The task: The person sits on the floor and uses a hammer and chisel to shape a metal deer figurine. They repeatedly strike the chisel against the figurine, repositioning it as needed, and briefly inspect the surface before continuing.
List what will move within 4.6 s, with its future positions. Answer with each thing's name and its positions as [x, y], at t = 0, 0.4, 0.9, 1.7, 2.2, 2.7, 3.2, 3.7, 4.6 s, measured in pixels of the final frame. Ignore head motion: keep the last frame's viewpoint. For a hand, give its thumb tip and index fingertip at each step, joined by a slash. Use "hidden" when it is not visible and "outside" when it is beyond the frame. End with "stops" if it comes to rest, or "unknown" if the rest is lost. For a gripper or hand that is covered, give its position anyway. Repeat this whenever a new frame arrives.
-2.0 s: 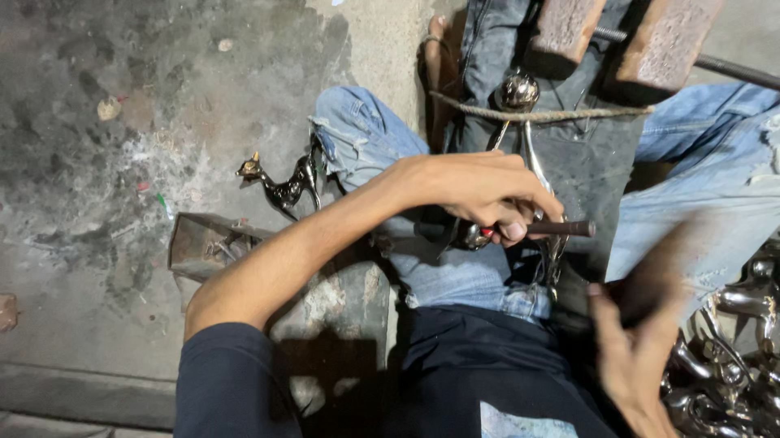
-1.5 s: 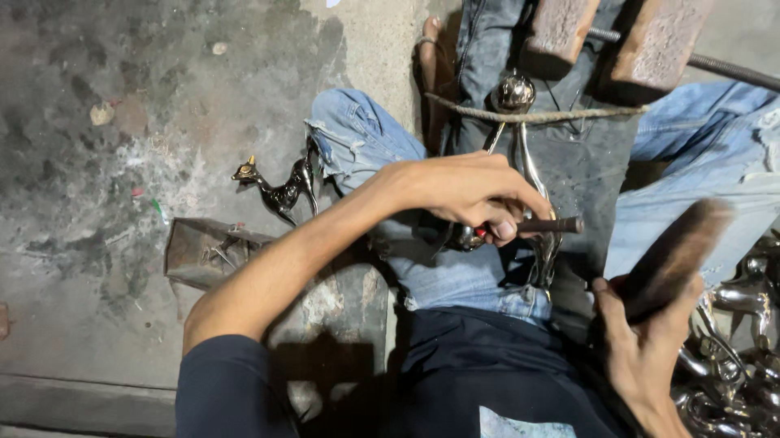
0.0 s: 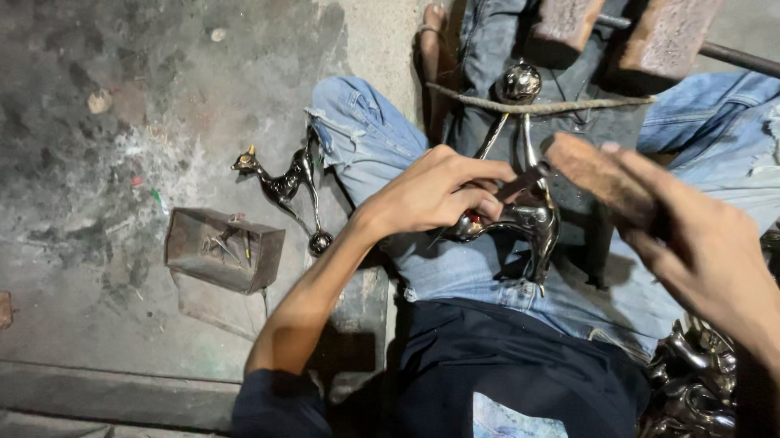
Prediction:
wooden mallet stick: [615, 189] [565, 155] [523, 59] [519, 143] [710, 147] [578, 126] [629, 119] [688, 137] [696, 243]
metal chisel with red end: [512, 189] [483, 175] [452, 168] [440, 185] [483, 169] [480, 167] [497, 170] [511, 180] [523, 220]
left hand: [490, 198]/[513, 180] [464, 188]/[479, 176] [455, 187]/[459, 179] [456, 191]/[452, 185] [474, 185]/[481, 172] [470, 185]/[476, 158] [479, 184]/[491, 157] [491, 197]/[506, 170] [493, 222]/[534, 205]
right hand: [628, 235]/[631, 153] [605, 194]/[598, 123] [562, 135]/[533, 39] [577, 165]/[530, 99] [650, 167]/[745, 105] [612, 166]/[607, 79] [624, 175]/[639, 78] [634, 222]/[646, 147] [616, 271]/[651, 228]

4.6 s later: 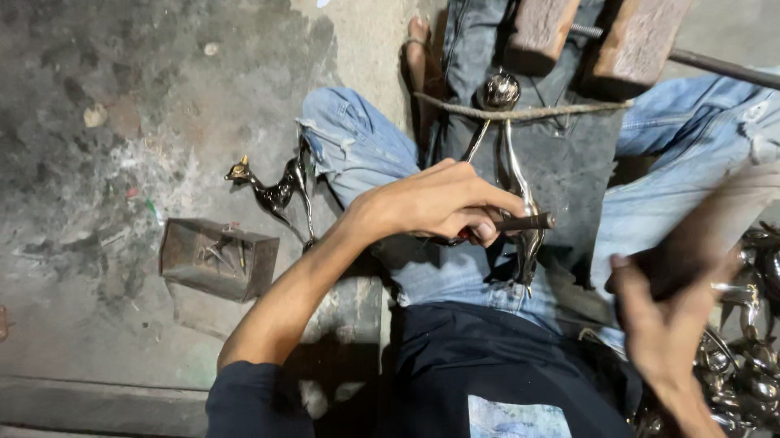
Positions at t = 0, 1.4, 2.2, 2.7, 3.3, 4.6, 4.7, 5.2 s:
wooden mallet stick: [689, 243] [422, 124] [664, 157] [506, 163] [530, 158] [539, 119] [533, 104] [488, 85]
metal chisel with red end: [518, 224] [436, 206] [437, 202] [447, 206] [459, 202] [439, 199] stops
left hand: [488, 226]/[528, 208] [455, 213]/[452, 207] [451, 202]/[451, 199] [451, 206]/[457, 208] [462, 210]/[463, 214] [461, 205]/[447, 206] [460, 205]/[449, 205] [459, 205]/[454, 206]
right hand: [612, 273]/[644, 229] [563, 117]/[448, 105] [594, 184]/[620, 149] [596, 161]/[557, 103] [611, 158]/[536, 117] [625, 129]/[581, 39] [607, 128]/[559, 36] [586, 114]/[535, 5]

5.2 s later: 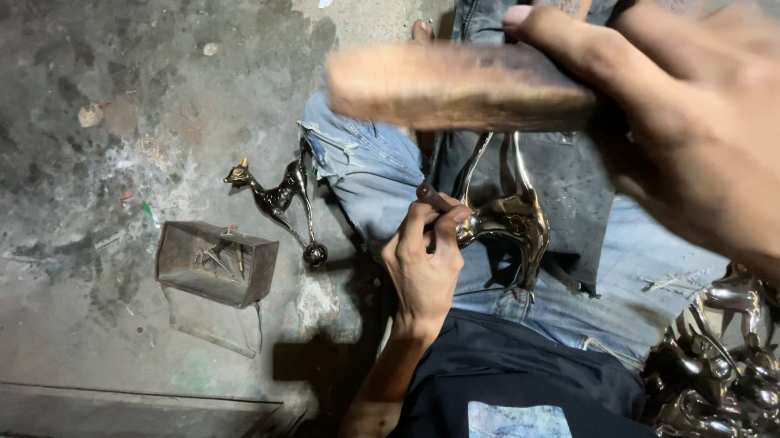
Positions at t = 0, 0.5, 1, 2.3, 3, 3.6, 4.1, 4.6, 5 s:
wooden mallet stick: [487, 90] [495, 140] [505, 78] [616, 166] [661, 185] [643, 173] [665, 115] [651, 114] [633, 121]
metal chisel with red end: [438, 202] [450, 197] [455, 178] [497, 188] [515, 201] [495, 174] [502, 177] [499, 175] [492, 178]
left hand: [457, 209]/[453, 210] [455, 204]/[454, 205] [458, 191]/[455, 191] [480, 201]/[500, 180] [499, 222]/[519, 190] [483, 199]/[506, 176] [488, 199]/[511, 171] [483, 196]/[503, 164] [479, 194]/[498, 165]
right hand: [584, 120]/[535, 12] [597, 128]/[516, 88] [579, 110]/[526, 44] [619, 219]/[628, 144] [609, 239]/[658, 186] [615, 224]/[652, 170] [622, 195]/[668, 117] [619, 187]/[640, 107] [624, 196]/[610, 118]

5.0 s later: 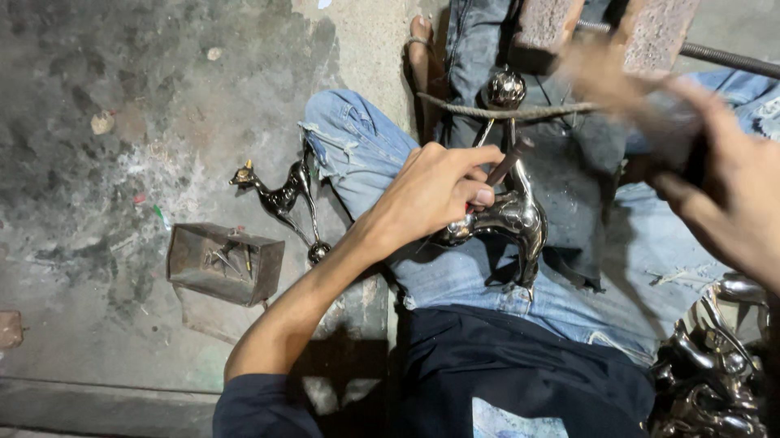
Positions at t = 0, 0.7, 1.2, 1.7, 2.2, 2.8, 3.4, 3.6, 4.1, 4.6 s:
wooden mallet stick: [646, 109] [623, 131] [543, 156] [560, 135] [601, 85] [695, 108] [676, 158] [620, 195] [620, 154] [595, 122]
metal chisel with red end: [500, 172] [453, 187] [466, 193] [466, 185] [476, 182] [507, 190] [522, 198] [511, 194] [479, 177] [487, 179]
left hand: [486, 189]/[505, 159] [454, 201]/[455, 191] [456, 204]/[458, 189] [457, 199]/[459, 176] [465, 196]/[473, 181] [487, 209]/[499, 180] [491, 207]/[521, 184] [493, 202]/[518, 182] [464, 191]/[475, 170] [470, 193]/[479, 176]
right hand: [637, 187]/[622, 107] [624, 196]/[641, 125] [645, 170]/[587, 113] [629, 148]/[574, 82] [629, 164]/[593, 87] [630, 191]/[683, 99] [623, 228]/[649, 148] [631, 243]/[646, 167] [612, 199]/[631, 135] [610, 168]/[616, 96]

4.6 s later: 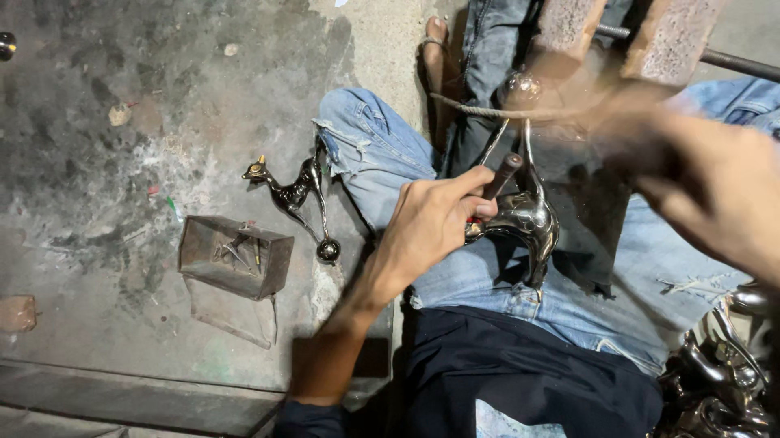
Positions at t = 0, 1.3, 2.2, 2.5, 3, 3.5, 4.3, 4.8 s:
wooden mallet stick: [609, 128] [536, 205] [512, 227] [506, 219] [489, 234] [652, 141] [654, 168] [645, 163]
metal chisel with red end: [497, 183] hidden hidden hidden hidden [472, 152] [533, 169] [530, 167]
left hand: [479, 196]/[489, 179] [446, 231]/[449, 235] [446, 236]/[432, 238] [446, 243]/[433, 244] [452, 246]/[440, 235] [483, 173]/[485, 143] [517, 194]/[540, 153] [513, 190]/[536, 151]
right hand: [623, 175]/[631, 102] [619, 190]/[537, 160] [586, 179]/[502, 191] [565, 180]/[461, 203] [570, 173]/[464, 203] [601, 197]/[635, 142] [647, 218]/[681, 147] [641, 222]/[670, 144]

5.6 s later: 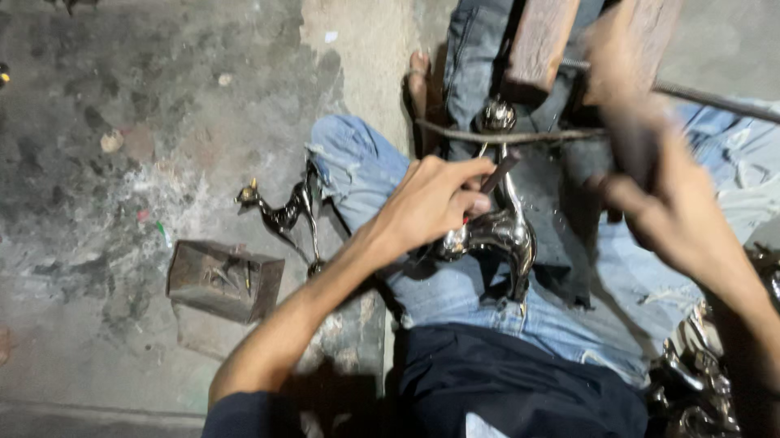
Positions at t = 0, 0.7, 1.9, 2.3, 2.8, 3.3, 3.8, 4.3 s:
wooden mallet stick: [624, 109] [525, 115] [562, 202] [627, 190] [600, 109] [566, 103] [599, 104] [591, 93]
metal chisel with red end: [494, 180] [466, 176] [434, 187] [506, 171] [500, 161] [498, 160] [513, 159] [508, 164]
shiny metal deer figurine: [501, 231] [501, 231] [517, 222] [521, 230] stops
left hand: [475, 204]/[483, 181] [458, 195]/[463, 174] [453, 192]/[449, 186] [521, 196]/[511, 170] [510, 183]/[511, 155] [501, 184]/[501, 157] [509, 179]/[517, 139] [499, 177]/[511, 139]
right hand: [607, 185]/[631, 106] [582, 159]/[554, 89] [556, 251]/[578, 227] [615, 239]/[639, 200] [594, 165]/[636, 140] [593, 138]/[602, 82] [605, 147]/[614, 81] [625, 145]/[608, 80]

